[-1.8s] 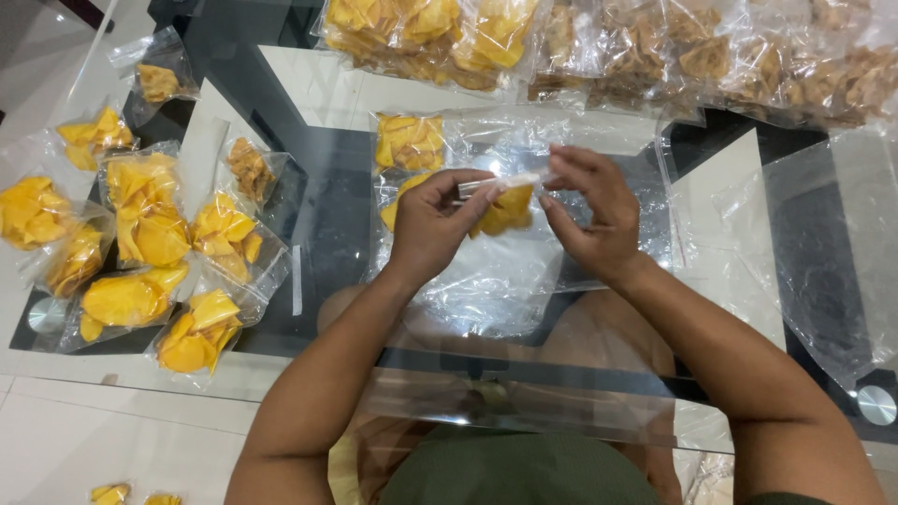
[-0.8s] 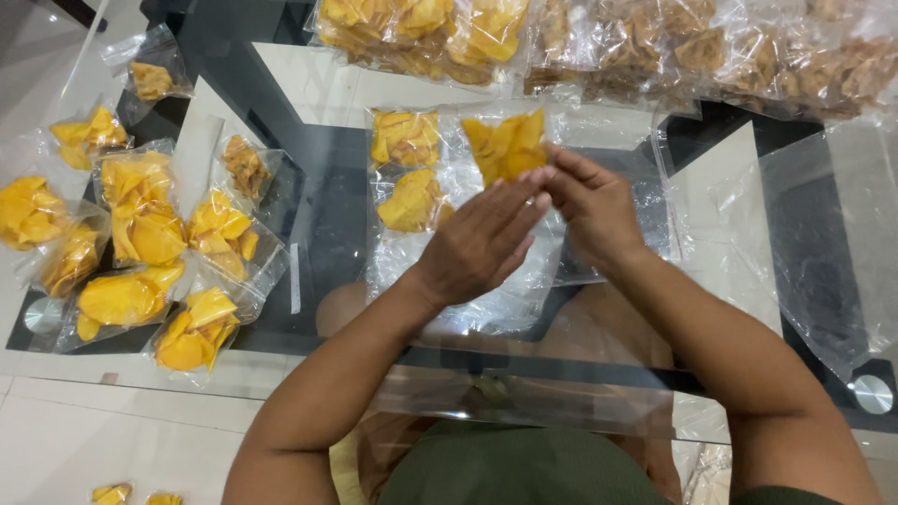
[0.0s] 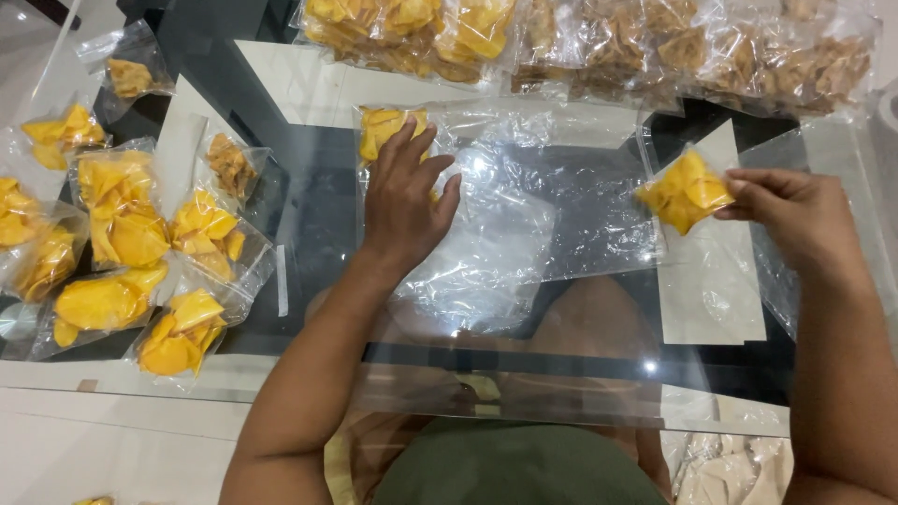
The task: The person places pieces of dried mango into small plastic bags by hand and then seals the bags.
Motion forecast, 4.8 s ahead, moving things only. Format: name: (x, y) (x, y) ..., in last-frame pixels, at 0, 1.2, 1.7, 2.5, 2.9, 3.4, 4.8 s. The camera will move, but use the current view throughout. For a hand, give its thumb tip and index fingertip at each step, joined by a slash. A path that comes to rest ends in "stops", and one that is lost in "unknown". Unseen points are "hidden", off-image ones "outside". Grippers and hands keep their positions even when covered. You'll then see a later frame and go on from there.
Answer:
small bag of dried mango: (683, 191) (469, 257) (392, 267) (375, 262) (412, 248) stops
large clear plastic bag: (511, 192) (494, 228) (492, 245) (501, 242) (501, 246) (500, 248) (517, 195)
left hand: (455, 174)/(452, 160) (578, 330)/(582, 314) (569, 321)/(564, 295) (373, 246)/(361, 195) (383, 254)/(366, 197) (387, 258)/(389, 202) (444, 231)/(429, 177)
right hand: (732, 186)/(724, 181) (516, 255)/(502, 245) (442, 280)/(429, 267) (418, 309)/(393, 300) (431, 302)/(407, 275) (435, 305)/(414, 277) (643, 151)/(668, 121)

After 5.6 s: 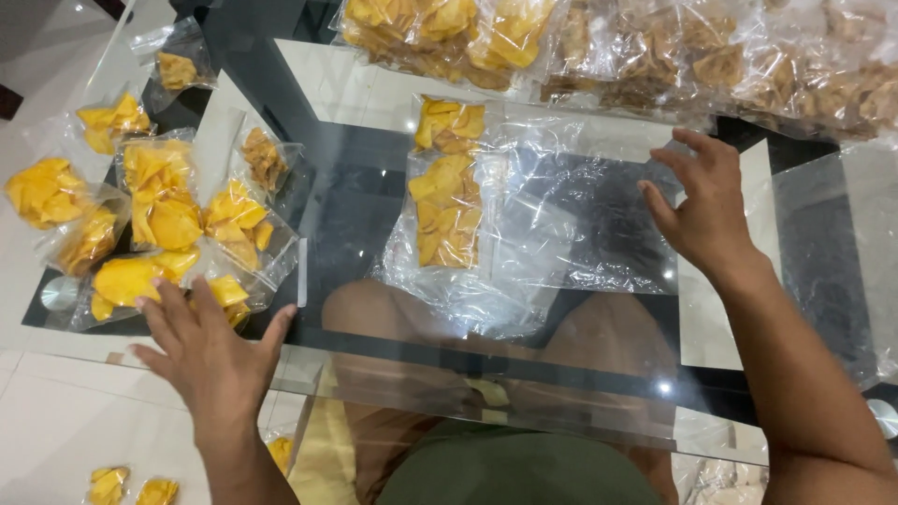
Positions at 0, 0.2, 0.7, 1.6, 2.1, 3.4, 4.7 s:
small bag of dried mango: (222, 299) (223, 295) (251, 256) (537, 216) (550, 245) (548, 273) (550, 273)
left hand: (288, 307)/(193, 277) (255, 307)/(218, 274) (261, 279)/(225, 257) (512, 192)/(523, 179) (546, 217)/(544, 207) (534, 219)/(543, 203) (532, 216)/(524, 201)
right hand: (645, 187)/(653, 153) (613, 209)/(617, 185) (594, 230)/(596, 210) (601, 194)/(573, 170) (557, 223)/(559, 210) (564, 219)/(558, 203) (567, 226)/(553, 221)

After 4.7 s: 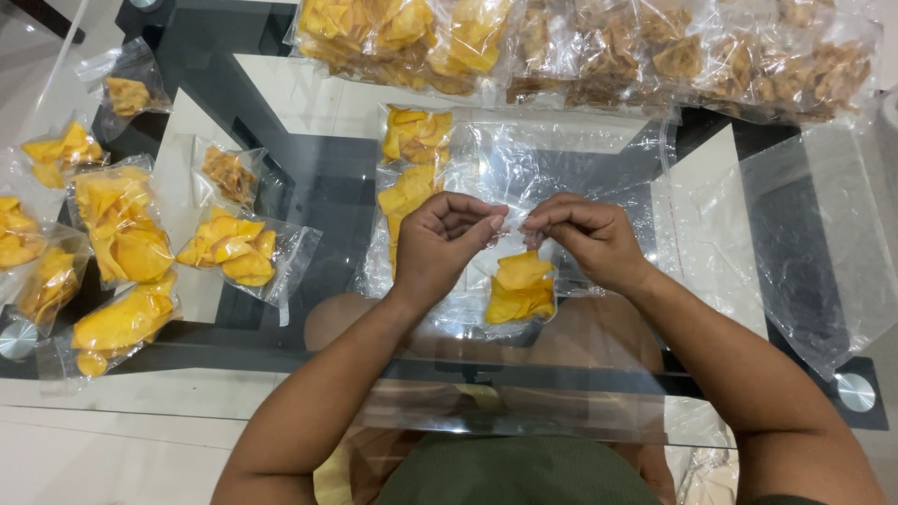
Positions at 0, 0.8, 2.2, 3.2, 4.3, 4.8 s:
small bag of dried mango: (521, 282) (522, 287) (521, 269) (514, 265) (518, 251) (458, 175)
left hand: (501, 221)/(493, 205) (508, 235)/(513, 223) (479, 234)/(504, 212) (492, 232)/(501, 208) (508, 238)/(510, 220) (483, 201)/(491, 192)
right hand: (540, 227)/(525, 223) (534, 232)/(526, 216) (547, 224)/(532, 214) (536, 233)/(525, 211) (550, 220)/(542, 225) (530, 227)/(510, 208)

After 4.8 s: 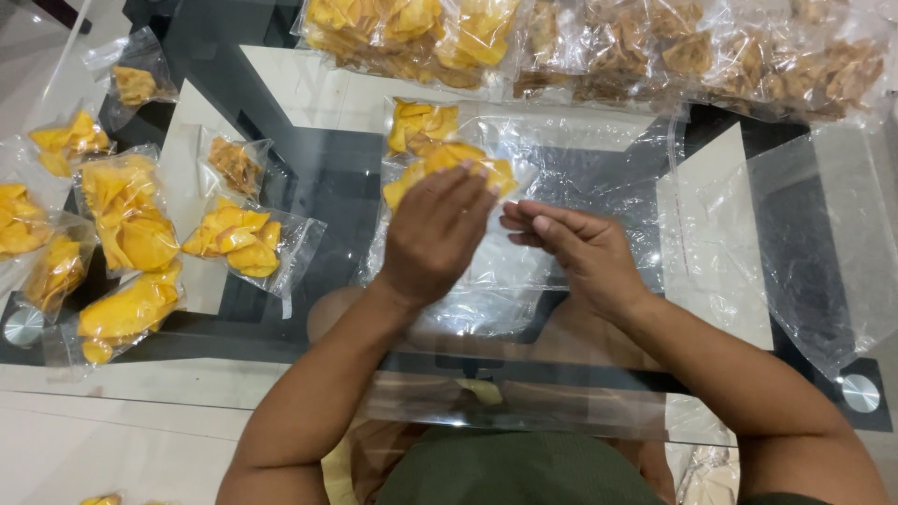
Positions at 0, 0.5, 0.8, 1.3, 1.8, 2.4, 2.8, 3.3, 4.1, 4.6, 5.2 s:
small bag of dried mango: (466, 171) (493, 197) (494, 199) (689, 91) (714, 134) (695, 127) (655, 173) (596, 156) (536, 177) (478, 140) (488, 135)
left hand: (490, 198)/(499, 189) (537, 244)/(556, 218) (551, 250)/(566, 233) (473, 182)/(426, 114) (458, 182)/(434, 134) (464, 190)/(436, 139) (469, 204)/(437, 140) (464, 197)/(431, 137) (464, 200)/(435, 148) (470, 213)/(440, 153) (480, 215)/(448, 153)
right hand: (536, 224)/(517, 205) (541, 213)/(524, 201) (539, 223)/(533, 210) (730, 111)/(749, 83) (754, 136)/(763, 128) (732, 136)/(734, 131) (707, 168)/(693, 158) (642, 162)/(649, 157) (585, 180)/(585, 172) (534, 168)/(530, 139) (527, 183)/(526, 150)

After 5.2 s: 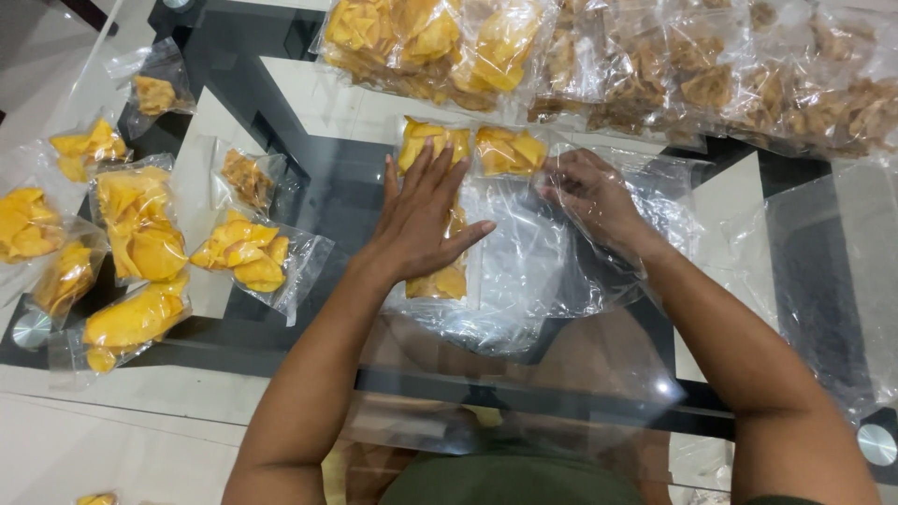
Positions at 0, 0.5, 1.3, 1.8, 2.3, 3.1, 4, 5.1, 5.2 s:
small bag of dried mango: (509, 150) (534, 159) stops
small bag of dried mango: (244, 251) (244, 251) (244, 251) (244, 251) (244, 251) (244, 251) (258, 244) (553, 294) (553, 294)
left hand: (496, 227)/(466, 164) (529, 225)/(500, 161) (538, 236)/(515, 166) (537, 236)/(522, 161) (539, 234)/(526, 161) (390, 229)/(359, 174) (277, 256)/(274, 254) (543, 242)/(544, 224) (540, 242)/(544, 230)
right hand: (543, 197)/(543, 164) (551, 192)/(548, 174) (560, 193)/(549, 157) (679, 146)/(663, 159) (680, 168)/(678, 182) (663, 172)/(688, 152) (589, 213)/(589, 184) (553, 253)/(559, 240) (556, 252)/(559, 236)

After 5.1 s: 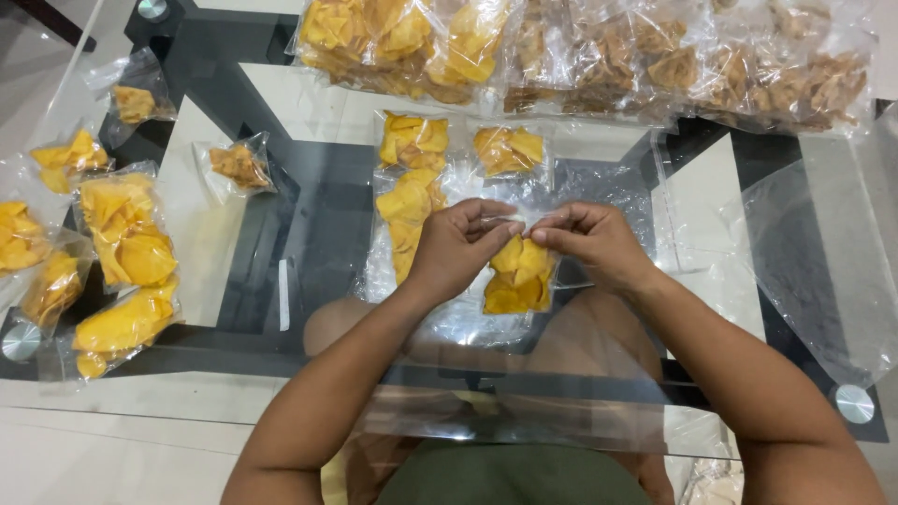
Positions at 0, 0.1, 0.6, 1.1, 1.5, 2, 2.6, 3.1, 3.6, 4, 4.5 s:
left hand: (513, 227)/(515, 210) (511, 227)/(516, 216) (508, 220)/(516, 202) (494, 225)/(513, 203) (500, 227)/(514, 206) (497, 227)/(513, 210) (497, 228)/(506, 225) (510, 238)/(513, 218) (511, 237)/(512, 221) (507, 236)/(511, 220) (493, 232)/(507, 212)
right hand: (526, 239)/(531, 226) (529, 238)/(531, 222) (535, 226)/(532, 207) (543, 222)/(536, 204) (538, 234)/(534, 211) (546, 226)/(539, 215) (547, 228)/(534, 221) (535, 243)/(529, 211) (536, 240)/(532, 221) (532, 243)/(527, 223) (546, 230)/(539, 209)

